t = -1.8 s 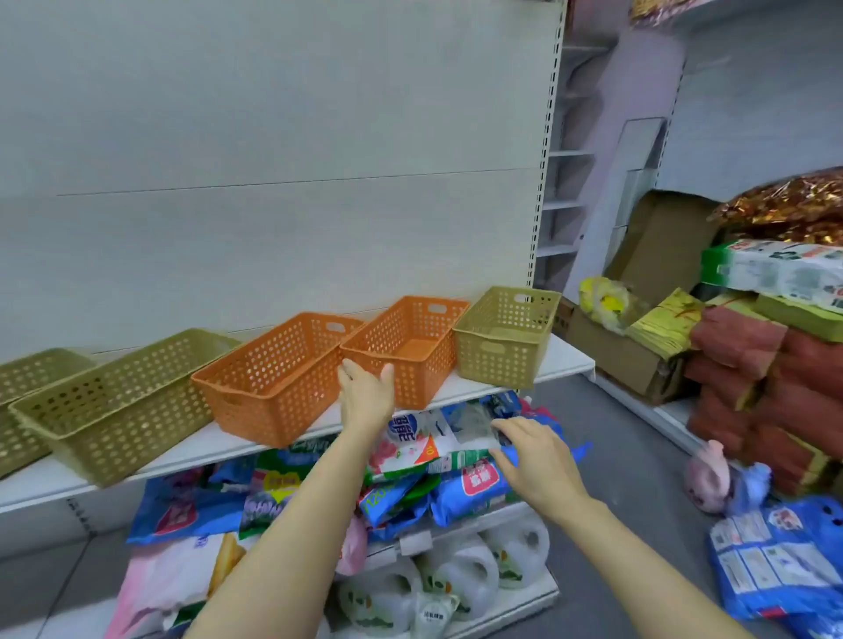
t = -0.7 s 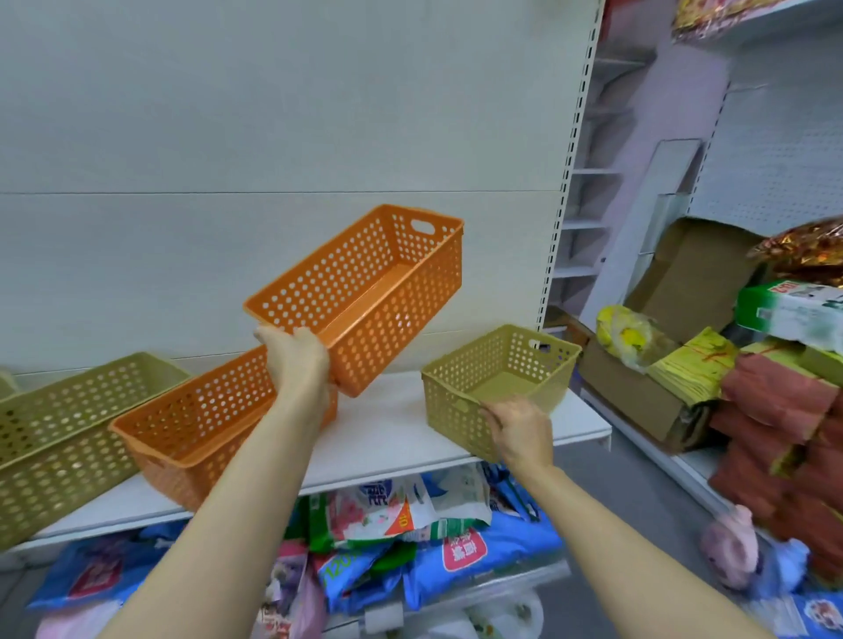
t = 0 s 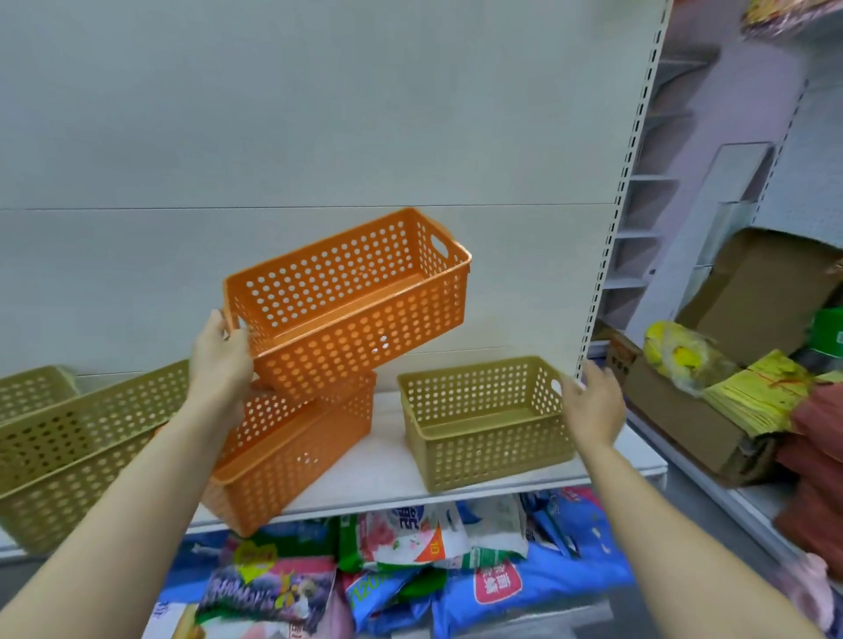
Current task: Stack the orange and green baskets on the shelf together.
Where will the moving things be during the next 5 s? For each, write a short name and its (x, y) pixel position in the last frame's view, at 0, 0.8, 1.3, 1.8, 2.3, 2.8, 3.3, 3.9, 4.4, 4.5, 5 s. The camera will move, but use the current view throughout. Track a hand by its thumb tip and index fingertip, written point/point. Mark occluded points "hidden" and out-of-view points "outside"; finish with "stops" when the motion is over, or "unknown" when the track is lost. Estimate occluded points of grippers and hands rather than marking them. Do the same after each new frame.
green perforated plastic basket: (487, 422) (467, 445) stops
orange perforated plastic basket: (349, 303) (450, 337) (469, 364) (464, 386) (466, 400) stops
orange perforated plastic basket: (283, 445) (283, 445) (283, 445) (283, 445) (283, 445) (280, 431) (241, 388) (156, 381) (223, 356) (252, 343) (438, 312)
green perforated plastic basket: (86, 448) (86, 448) (86, 448) (86, 448) (86, 448) (86, 448) (86, 448) (86, 448) (100, 443) (111, 415) (140, 295)
left hand: (242, 326)/(259, 315) (353, 323)/(361, 314) (398, 347)/(367, 334) (414, 406)/(394, 375) (351, 393)/(311, 366) (213, 471)/(150, 456) (93, 446)/(51, 412) outside (14, 459)/outside (17, 439)/outside (46, 356)/(30, 329)
right hand: (563, 378)/(578, 365) (574, 381)/(563, 387) (577, 353)/(571, 343) (555, 384)/(545, 384) (551, 378)/(543, 384) (556, 381)/(556, 384) (385, 358)/(405, 329) (280, 383)/(296, 348) (337, 360)/(356, 332) (369, 354)/(388, 325) (562, 327)/(573, 303)

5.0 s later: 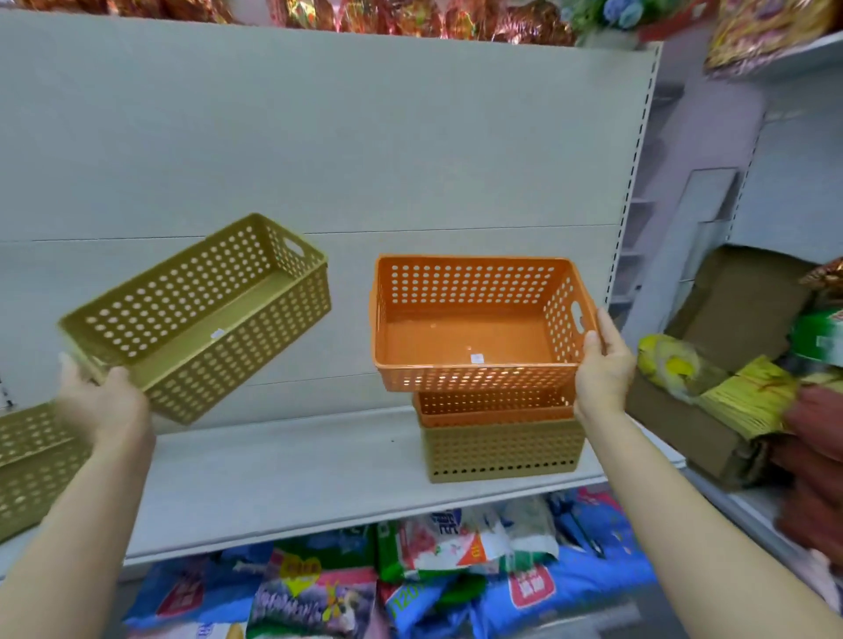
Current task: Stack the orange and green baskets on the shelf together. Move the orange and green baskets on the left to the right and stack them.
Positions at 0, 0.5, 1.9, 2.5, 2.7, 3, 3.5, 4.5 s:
orange perforated plastic basket: (479, 323) (499, 368) (500, 404) stops
green perforated plastic basket: (200, 316) (355, 269) (501, 350) (498, 368) (493, 374) stops
left hand: (127, 373)/(108, 349) (273, 303)/(263, 264) (454, 358)/(421, 325) (455, 388)/(435, 364) (458, 383)/(424, 361) (392, 421)/(344, 380) (53, 595)/outside outside
right hand: (595, 332)/(602, 311) (593, 361)/(591, 348) (603, 344)/(604, 334) (594, 364)/(586, 354) (582, 363)/(587, 349) (465, 398)/(470, 371) (170, 527)/(195, 488) (56, 430)/(78, 411)

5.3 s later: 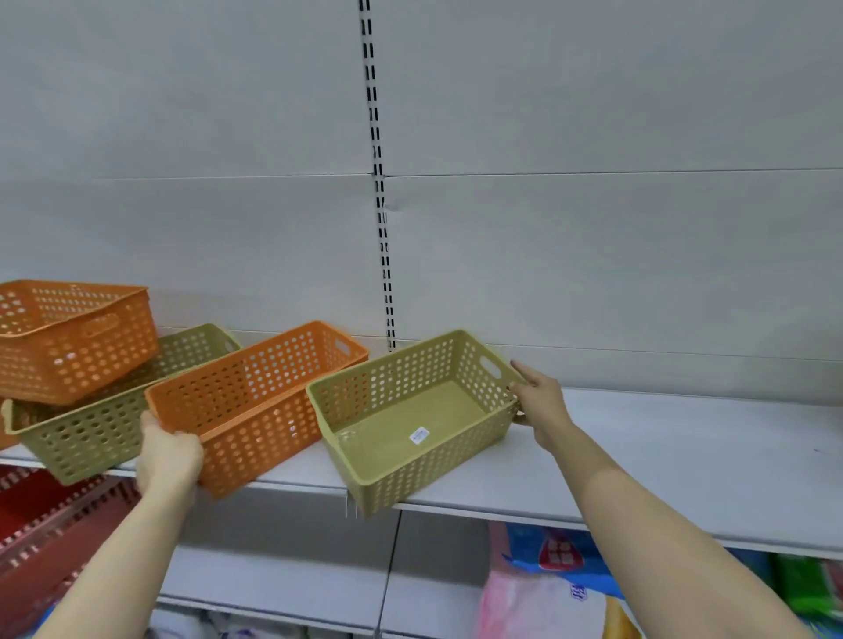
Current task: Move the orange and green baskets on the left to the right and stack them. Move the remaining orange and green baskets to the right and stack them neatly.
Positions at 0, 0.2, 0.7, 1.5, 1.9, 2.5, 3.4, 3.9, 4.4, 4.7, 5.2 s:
green perforated plastic basket: (415, 416) (423, 420) (556, 433) outside outside outside outside stops
orange perforated plastic basket: (254, 404) (261, 398) (353, 342) (622, 249) (687, 228) (780, 199) outside outside outside stops
left hand: (180, 439)/(171, 417) (175, 440)/(156, 412) (261, 403)/(235, 365) (649, 298)/(610, 269) unknown
right hand: (511, 387)/(506, 360) (533, 402)/(526, 373) (743, 471)/(754, 429) outside outside outside outside outside outside outside (638, 629)/(613, 587)

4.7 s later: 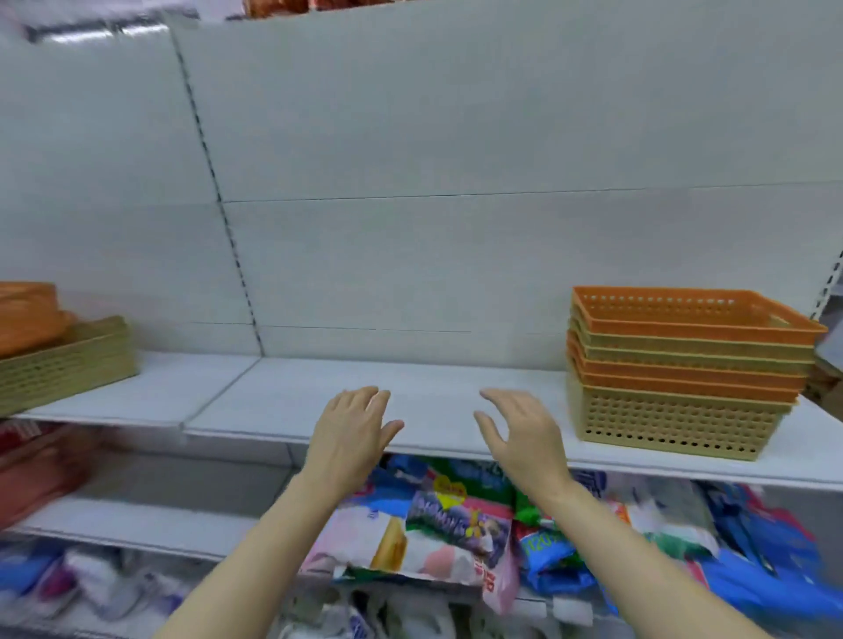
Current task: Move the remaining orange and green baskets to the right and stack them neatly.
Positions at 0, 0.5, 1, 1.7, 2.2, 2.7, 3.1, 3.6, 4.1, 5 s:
green perforated plastic basket: (63, 366) (63, 366) (63, 366) (63, 366) (63, 366) (55, 365) (68, 369) (143, 376) (225, 390) (581, 256)
orange perforated plastic basket: (29, 316) (29, 316) (29, 316) (29, 316) (29, 316) (14, 324) (43, 313) (48, 281) (120, 280) hidden
left hand: (394, 426)/(373, 417) (180, 489)/(167, 485) (46, 471)/(27, 462) outside outside outside outside outside (24, 306)/(10, 278) unknown
right hand: (479, 411)/(483, 396) (261, 465)/(271, 451) (174, 422)/(183, 413) (92, 354)/(103, 346) (110, 323)/(134, 320) (123, 333)/(117, 317) (148, 342)/(135, 322) (216, 373)/(221, 350) (303, 407)/(316, 383) (802, 281)/(821, 245)

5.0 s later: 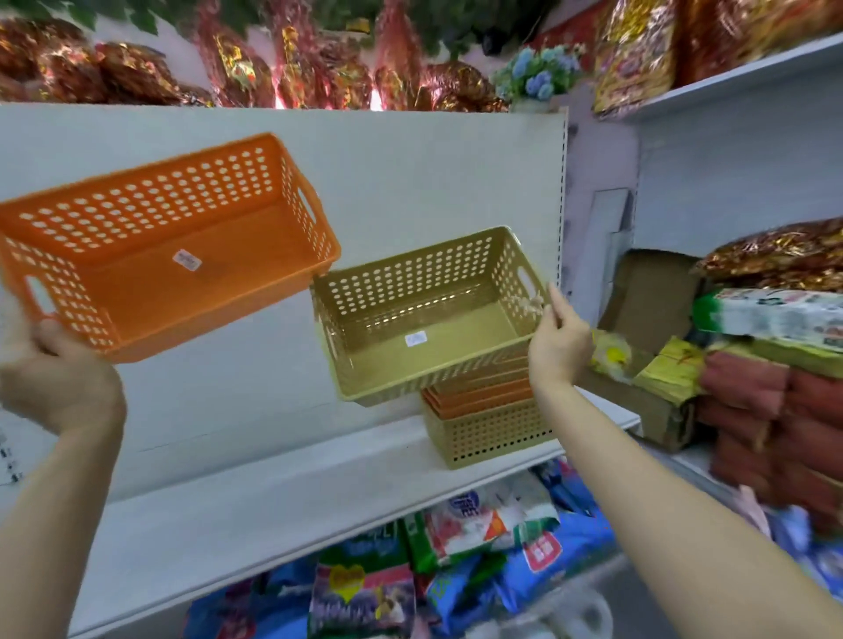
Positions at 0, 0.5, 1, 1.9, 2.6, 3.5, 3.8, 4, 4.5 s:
green perforated plastic basket: (428, 316) (477, 296) (484, 314) (488, 344) stops
orange perforated plastic basket: hidden hidden (380, 237) (498, 274) (497, 319) (440, 338) stops
right hand: (555, 310)/(557, 288) (570, 297)/(567, 279) (568, 302)/(557, 295) (582, 267)/(559, 289) (563, 307)/(553, 308) (416, 419)/(415, 405) (243, 591)/(248, 569) outside outside

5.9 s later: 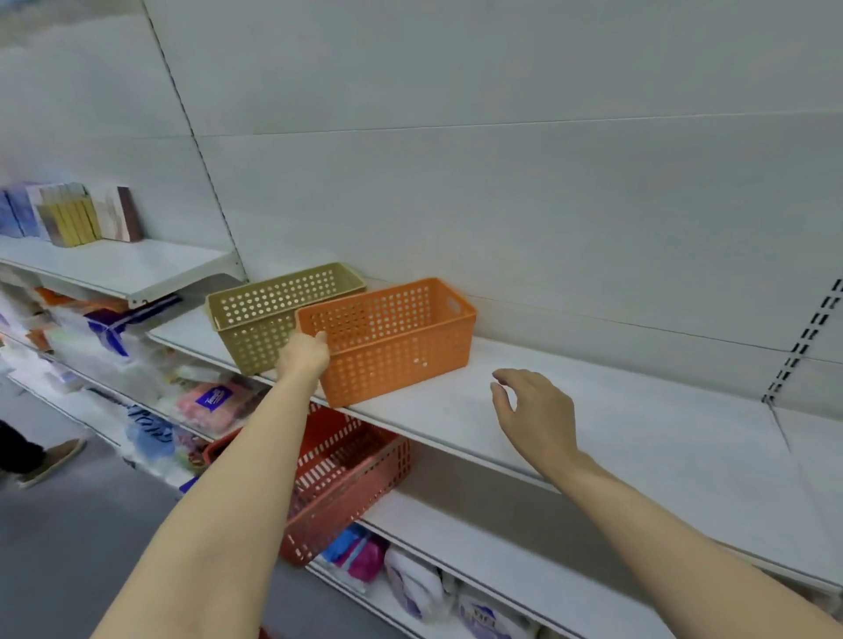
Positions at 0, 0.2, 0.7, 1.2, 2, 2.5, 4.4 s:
orange perforated plastic basket: (389, 339) (387, 331) (418, 342) (478, 359) outside outside hidden
green perforated plastic basket: (270, 314) (270, 314) (270, 314) (288, 314) (496, 343) (825, 354) hidden
left hand: (317, 335)/(302, 343) (304, 347)/(302, 331) (240, 309)/(228, 307) (228, 329)/(224, 317) (387, 415)/(362, 371) (686, 447)/(653, 373) unknown
right hand: (500, 385)/(497, 378) (493, 344)/(502, 328) (515, 343)/(524, 307) (587, 381)/(600, 347) outside unknown

